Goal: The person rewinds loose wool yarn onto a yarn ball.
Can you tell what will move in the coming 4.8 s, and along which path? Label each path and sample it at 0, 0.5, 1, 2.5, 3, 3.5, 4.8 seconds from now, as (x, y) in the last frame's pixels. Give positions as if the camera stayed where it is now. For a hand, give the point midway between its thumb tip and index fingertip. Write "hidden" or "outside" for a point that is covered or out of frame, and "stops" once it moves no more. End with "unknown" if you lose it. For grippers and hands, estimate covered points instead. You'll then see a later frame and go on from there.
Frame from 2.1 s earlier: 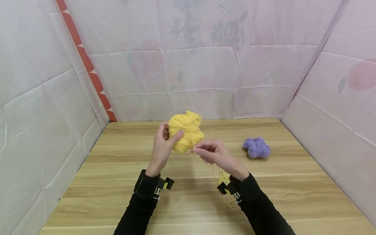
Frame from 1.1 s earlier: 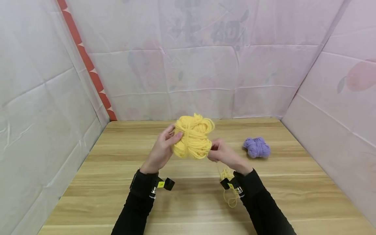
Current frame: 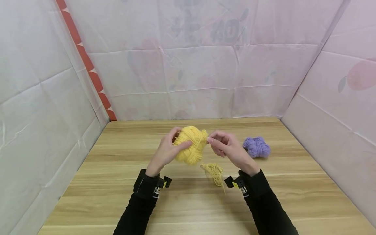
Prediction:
yellow yarn ball: (191, 144) (189, 136) (187, 132) (197, 143) (199, 152) (194, 149) (188, 130)
left hand: (195, 139) (190, 131) (185, 128) (196, 133) (202, 142) (200, 140) (184, 126)
right hand: (215, 143) (208, 150) (203, 154) (216, 148) (219, 143) (219, 142) (202, 157)

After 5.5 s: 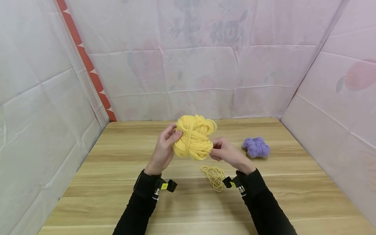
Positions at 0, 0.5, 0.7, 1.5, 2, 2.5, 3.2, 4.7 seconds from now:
yellow yarn ball: (193, 137) (199, 148) (199, 151) (197, 150) (193, 143) (189, 136) (187, 130) (194, 147)
left hand: (189, 128) (198, 138) (200, 140) (201, 142) (195, 135) (188, 130) (181, 126) (198, 139)
right hand: (212, 154) (217, 146) (219, 144) (219, 140) (215, 142) (205, 152) (204, 157) (216, 144)

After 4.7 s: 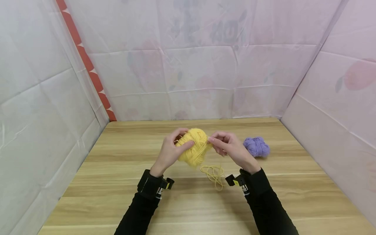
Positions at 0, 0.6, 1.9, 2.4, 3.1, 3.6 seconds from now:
yellow yarn ball: (193, 146) (192, 137) (189, 131) (193, 143) (197, 153) (193, 147)
left hand: (198, 138) (191, 130) (182, 126) (191, 131) (200, 142) (198, 140)
right hand: (215, 143) (209, 148) (206, 155) (216, 154) (219, 145) (218, 144)

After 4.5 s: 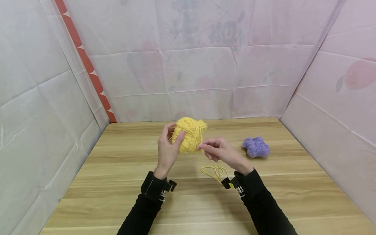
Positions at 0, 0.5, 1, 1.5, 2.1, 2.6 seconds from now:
yellow yarn ball: (189, 134) (187, 132) (185, 130) (186, 128) (198, 145) (199, 157)
left hand: (186, 129) (181, 126) (178, 125) (178, 126) (194, 133) (202, 145)
right hand: (206, 149) (206, 154) (204, 157) (199, 160) (216, 164) (221, 148)

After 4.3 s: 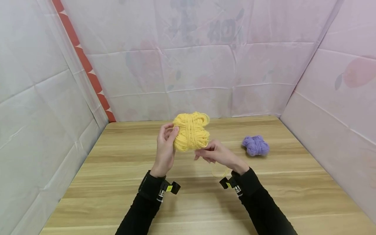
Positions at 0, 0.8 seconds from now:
yellow yarn ball: (191, 132) (199, 149)
left hand: (182, 127) (195, 137)
right hand: (202, 157) (220, 143)

